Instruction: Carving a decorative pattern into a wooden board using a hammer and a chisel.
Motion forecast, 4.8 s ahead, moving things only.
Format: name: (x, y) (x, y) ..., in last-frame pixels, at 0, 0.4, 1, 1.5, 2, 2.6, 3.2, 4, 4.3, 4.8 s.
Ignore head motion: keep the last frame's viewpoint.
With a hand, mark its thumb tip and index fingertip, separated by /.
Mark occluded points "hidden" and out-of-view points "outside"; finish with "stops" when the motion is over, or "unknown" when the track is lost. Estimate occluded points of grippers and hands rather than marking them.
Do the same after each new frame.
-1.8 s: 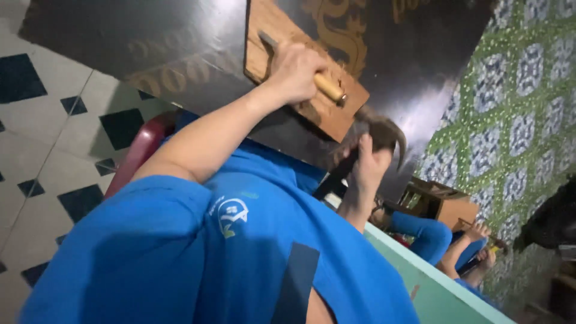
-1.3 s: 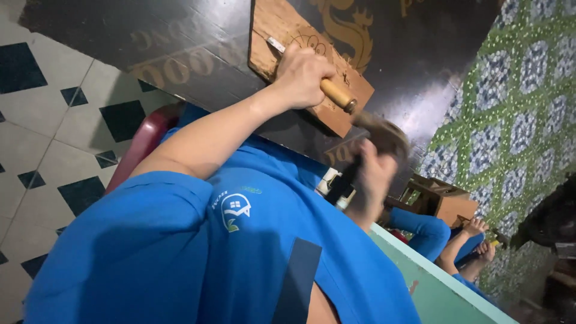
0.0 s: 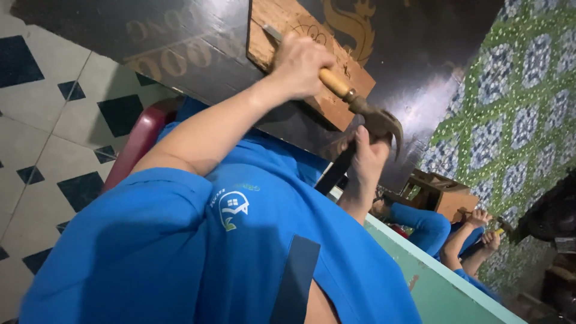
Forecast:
wooden-handled chisel: (312, 65) (309, 61) (314, 57) (309, 53) (314, 64) (305, 59) (306, 77) (304, 66) (299, 63) (295, 60)
claw hammer with black handle: (362, 144) (366, 143) (366, 139) (360, 136) (364, 141) (361, 137) (369, 156) (361, 150) (354, 147) (350, 141)
left hand: (324, 74)/(326, 78) (312, 69)/(320, 72) (316, 65)/(322, 70) (317, 64)/(324, 65) (325, 75)/(330, 79) (309, 73)/(315, 71) (312, 82)/(314, 86) (306, 72)/(307, 74) (311, 62)/(311, 74) (301, 65)/(306, 71)
right hand: (360, 124)/(352, 138) (363, 125)/(354, 138) (363, 117)/(352, 140) (354, 113)/(345, 135) (367, 124)/(358, 140) (356, 115)/(344, 137) (368, 140)/(362, 144) (358, 131)/(343, 148) (349, 125)/(335, 146) (344, 122)/(352, 155)

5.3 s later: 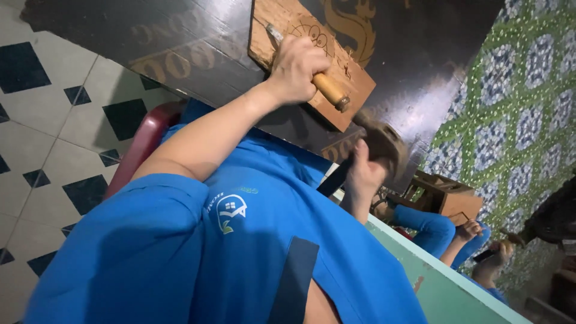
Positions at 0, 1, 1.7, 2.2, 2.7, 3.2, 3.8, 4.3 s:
wooden-handled chisel: (310, 69) (308, 74) (294, 58) (301, 72) (299, 65) (295, 58) (302, 65) (309, 60)
claw hammer with black handle: (364, 159) (369, 165) (348, 145) (354, 155) (354, 156) (355, 150) (354, 152) (364, 163)
left hand: (306, 71)/(312, 78) (308, 79)/(314, 83) (302, 59)/(309, 68) (302, 77)/(304, 83) (300, 70)/(304, 75) (297, 64)/(303, 70) (306, 67)/(309, 76) (316, 69)/(320, 68)
right hand: (362, 142)/(354, 173) (369, 153)/(362, 182) (342, 125)/(328, 148) (351, 137)/(353, 138) (350, 137)/(336, 154) (350, 131)/(350, 166) (347, 133)/(351, 163) (361, 144)/(351, 158)

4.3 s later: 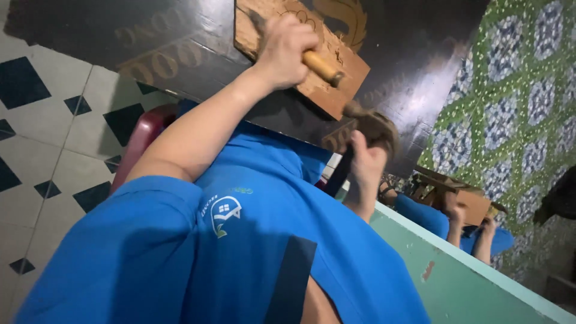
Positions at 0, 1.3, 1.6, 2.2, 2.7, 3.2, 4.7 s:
wooden-handled chisel: (295, 49) (320, 41) (314, 30) (304, 22) (320, 30) (312, 23) (313, 40)
claw hammer with black handle: (360, 150) (381, 128) (369, 118) (360, 115) (377, 115) (364, 103) (390, 121)
left hand: (303, 58)/(306, 56) (324, 50)/(336, 49) (317, 40)/(327, 40) (309, 32)/(317, 33) (321, 41)/(330, 41) (312, 31)/(322, 34) (312, 47)/(323, 50)
right hand: (356, 131)/(347, 146) (383, 103)/(373, 120) (369, 91)/(356, 110) (351, 93)/(346, 109) (377, 90)/(378, 90) (367, 77)/(353, 93) (395, 99)/(389, 105)

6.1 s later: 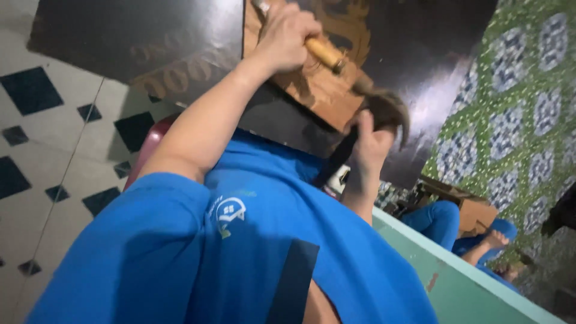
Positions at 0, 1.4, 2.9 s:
claw hammer with black handle: (364, 132) (363, 124) (344, 124)
left hand: (308, 43)/(309, 43) (307, 45)/(311, 46) (297, 51)/(304, 51)
right hand: (364, 107)/(351, 131) (364, 101)/(355, 123) (334, 103)/(331, 125)

